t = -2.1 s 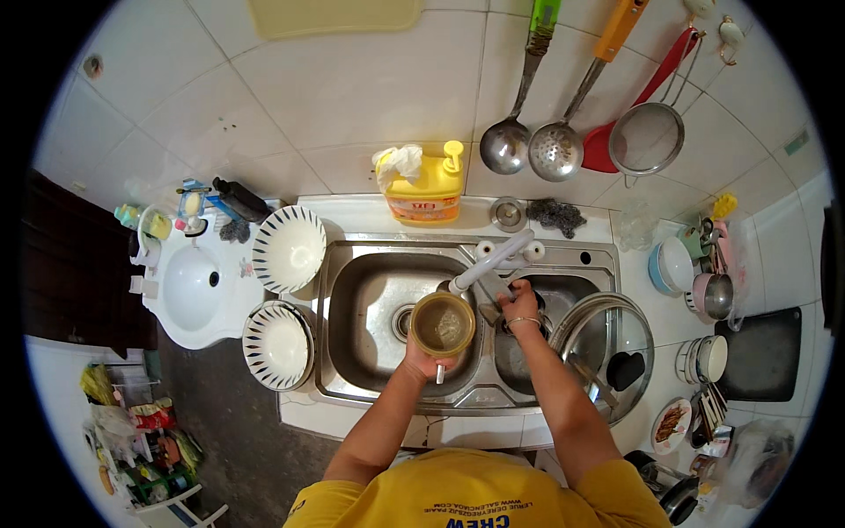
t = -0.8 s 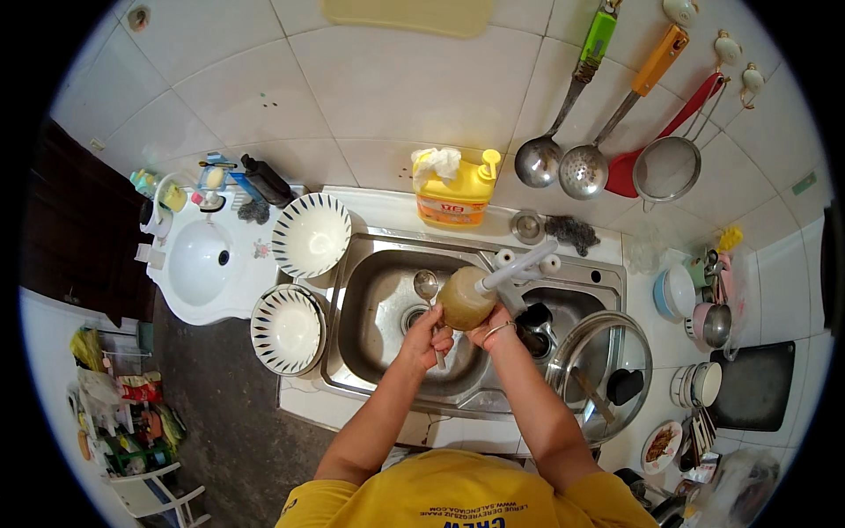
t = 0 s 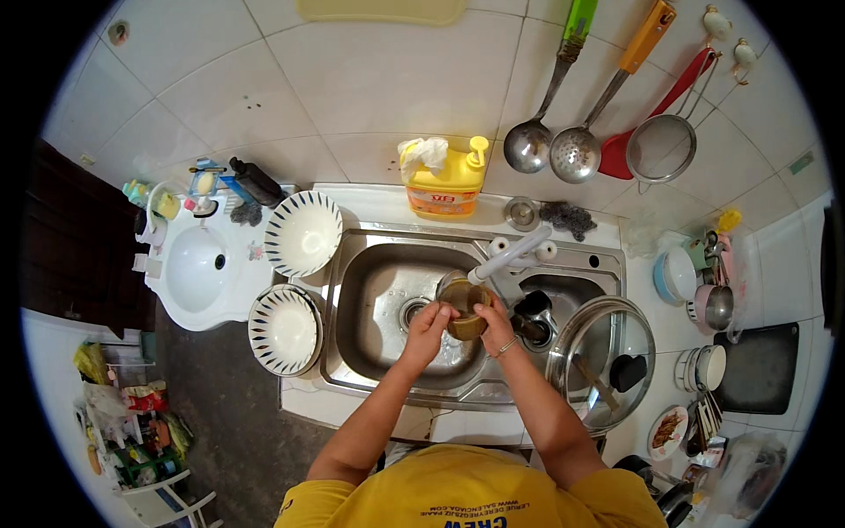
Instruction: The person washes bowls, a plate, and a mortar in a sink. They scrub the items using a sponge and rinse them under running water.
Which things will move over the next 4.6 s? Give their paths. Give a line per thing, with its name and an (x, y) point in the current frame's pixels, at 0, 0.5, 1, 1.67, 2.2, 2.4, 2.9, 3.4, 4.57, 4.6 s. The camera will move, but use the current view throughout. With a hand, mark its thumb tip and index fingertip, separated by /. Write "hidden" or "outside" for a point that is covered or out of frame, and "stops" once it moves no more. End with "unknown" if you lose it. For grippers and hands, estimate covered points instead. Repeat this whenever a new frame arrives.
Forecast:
ribbed olive-brown ceramic mug: (465, 309) (455, 311) (438, 298) (461, 289) (458, 291) (463, 293) (466, 294) (481, 311) (467, 304) (469, 304)
metal spoon: (446, 286) (434, 282) (424, 271) (434, 271) (430, 274) (434, 273) (436, 273) hidden (431, 269) (434, 272)
left hand: (445, 307)/(453, 312) (424, 300)/(451, 303) (417, 283)/(439, 301) (444, 289)/(448, 302) (442, 291)/(449, 305) (446, 292)/(451, 306) (449, 292)/(454, 307) (453, 292)/(474, 320) (432, 281)/(445, 296) (434, 282)/(448, 297)
right hand: (478, 305)/(475, 287) (472, 319)/(473, 285) (459, 299)/(457, 279) (547, 256)/(556, 238) (543, 258)/(548, 239) (543, 258)/(549, 239) (543, 255)/(553, 241) (486, 309)/(495, 277) (491, 276)/(468, 277) (494, 278)/(470, 278)

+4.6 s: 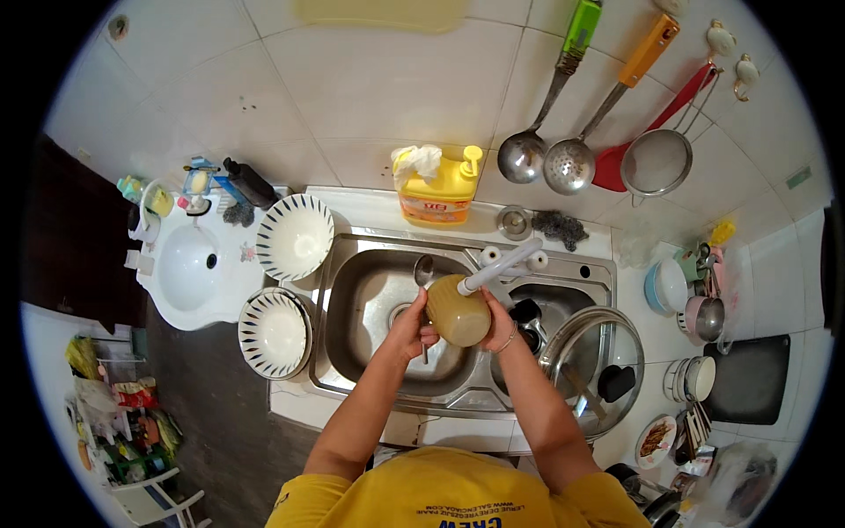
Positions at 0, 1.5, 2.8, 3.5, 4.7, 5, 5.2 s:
ribbed olive-brown ceramic mug: (458, 312) (443, 300) hidden hidden (448, 303) stops
metal spoon: (424, 279) (413, 306) (462, 306) (472, 305) (703, 424) (701, 462) (691, 470)
left hand: (424, 289)/(438, 304) (405, 327)/(410, 321) (462, 311)/(459, 317) (460, 307)/(465, 301) (676, 401)/(671, 397) (699, 424)/(698, 420) (698, 421)/(695, 415)
right hand: (484, 286)/(460, 285) (441, 322)/(440, 319) (465, 294)/(468, 288) (489, 313)/(486, 299) (711, 442)/(714, 431) (700, 477)/(699, 475) (688, 477)/(688, 474)

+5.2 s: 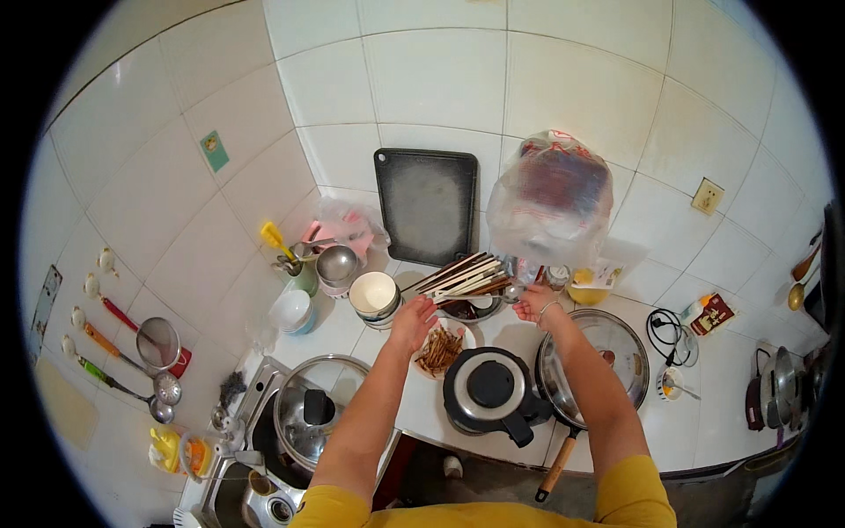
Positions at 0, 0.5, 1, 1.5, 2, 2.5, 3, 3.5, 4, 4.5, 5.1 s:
white plate with pink flowers: (442, 348) (446, 348) (443, 353) (418, 342) (307, 401) (250, 486) (243, 488) (245, 494) (246, 481) stops
pile of dried brown root strips: (441, 350) (447, 349) (442, 354) (417, 344) (306, 399) (252, 486) stops
left hand: (420, 301)/(423, 298) (426, 335)/(433, 328) (421, 356)/(415, 352) (390, 352)/(390, 347) (285, 425)/(281, 407) (244, 504)/(243, 498) (241, 509)/(239, 502) (242, 514)/(239, 508) (242, 503)/(241, 496) stops
right hand: (518, 295)/(517, 294) (503, 313)/(505, 306) (483, 326)/(482, 338) (460, 300)/(451, 324) (329, 341)/(337, 367) (250, 455)/(257, 459) (243, 457)/(246, 455) (230, 452)/(232, 443) (240, 428)/(236, 415) (245, 423)/(241, 409) (247, 482)/(232, 480)

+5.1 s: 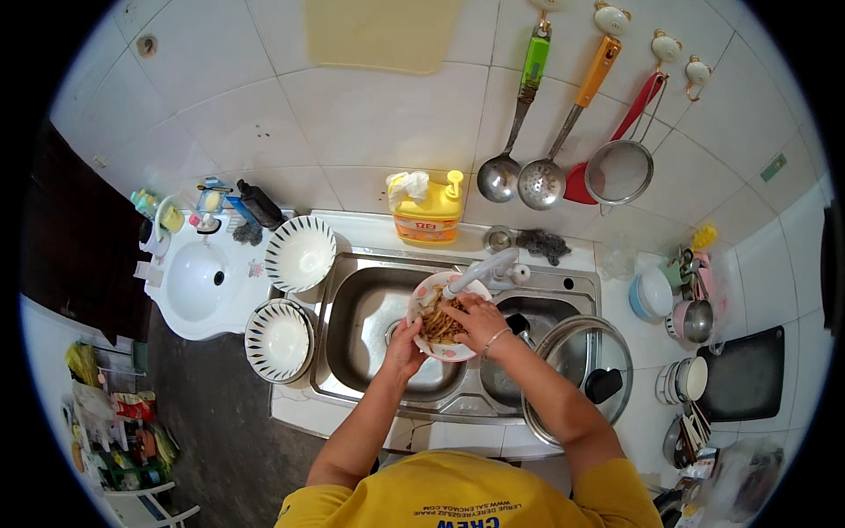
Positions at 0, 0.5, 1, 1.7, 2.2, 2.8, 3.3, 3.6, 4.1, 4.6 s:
left hand: (420, 320)/(425, 307) (418, 323)/(424, 314) (416, 327)/(422, 318) (414, 326)/(421, 317) (421, 325)/(427, 315) (411, 326)/(422, 319) (413, 332)/(421, 324) (417, 333)/(425, 324) (409, 330)/(418, 321) (413, 328)/(418, 317)
right hand: (462, 328)/(452, 308) (458, 324)/(451, 302) (453, 325)/(450, 307) (459, 331)/(450, 312) (444, 334)/(442, 308) (447, 347)/(441, 336) (460, 332)/(448, 312) (458, 330)/(449, 302) (454, 337)/(436, 317) (447, 342)/(451, 332)

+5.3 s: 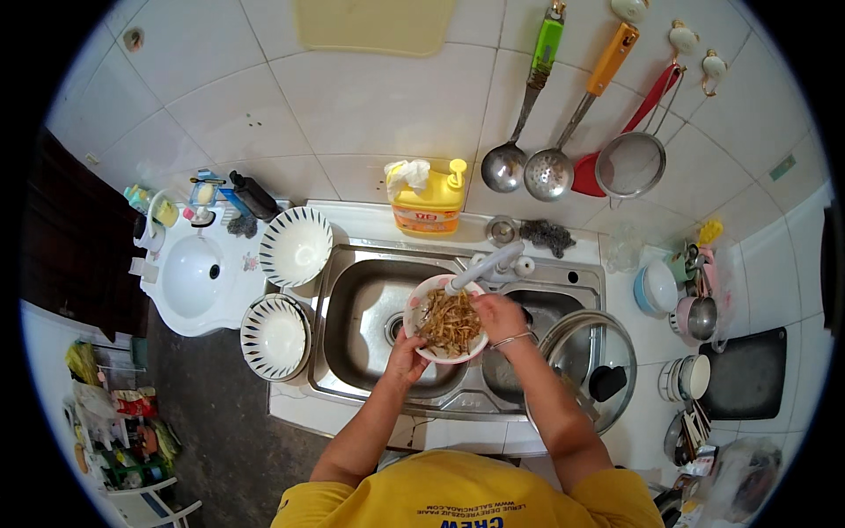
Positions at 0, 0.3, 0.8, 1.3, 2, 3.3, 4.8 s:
white plate with pink flowers: (448, 319) (450, 317) (442, 320) (455, 326) (604, 406) (652, 429) (640, 433)
pile of dried brown root strips: (449, 323) (452, 321) (444, 323) (456, 327) (606, 405) (651, 430) (639, 432)
left hand: (425, 341)/(421, 318) (424, 342)/(419, 315) (418, 343)/(411, 318) (420, 333)/(424, 322) (575, 394)/(580, 381) (629, 407)/(632, 392) (432, 327)/(439, 334)
right hand: (480, 308)/(479, 304) (527, 274)/(527, 256) (507, 289)/(518, 269) (489, 336)/(492, 317) (609, 423)/(618, 414) (626, 438)/(637, 441) (472, 323)/(473, 316)

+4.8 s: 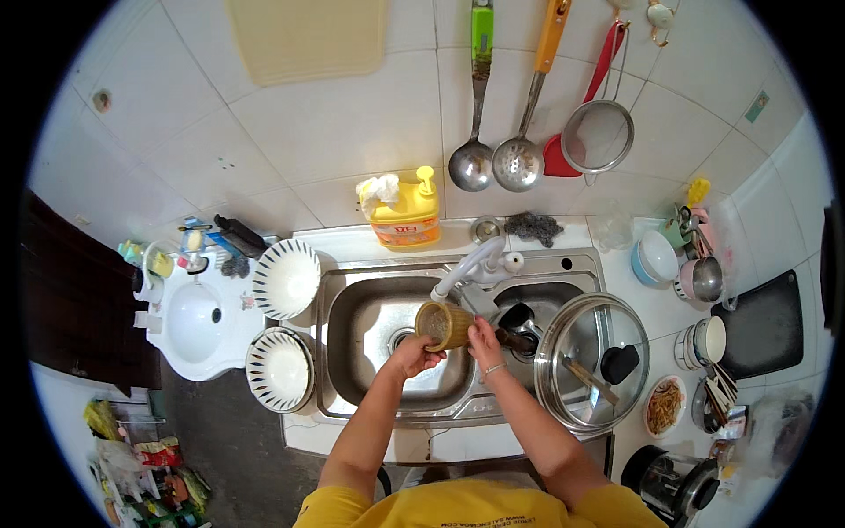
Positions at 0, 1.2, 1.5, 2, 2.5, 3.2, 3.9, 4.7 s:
ribbed olive-brown ceramic mug: (444, 325) (446, 317) (445, 311) (433, 323) (452, 322) (449, 324) (440, 341) (424, 353)
left hand: (434, 338)/(442, 344) (418, 314)/(435, 305) (420, 310)/(438, 308) (408, 315)/(438, 313) (420, 315)/(450, 318) (392, 314)/(420, 309) (415, 339)/(414, 327) (396, 343)/(417, 343)
right hand: (473, 327)/(473, 320) (476, 300)/(460, 301) (473, 301)/(461, 297) (435, 356)/(430, 338) (453, 339)/(452, 329) (478, 314)/(461, 314) (465, 332)/(454, 330) (498, 334)/(501, 321)

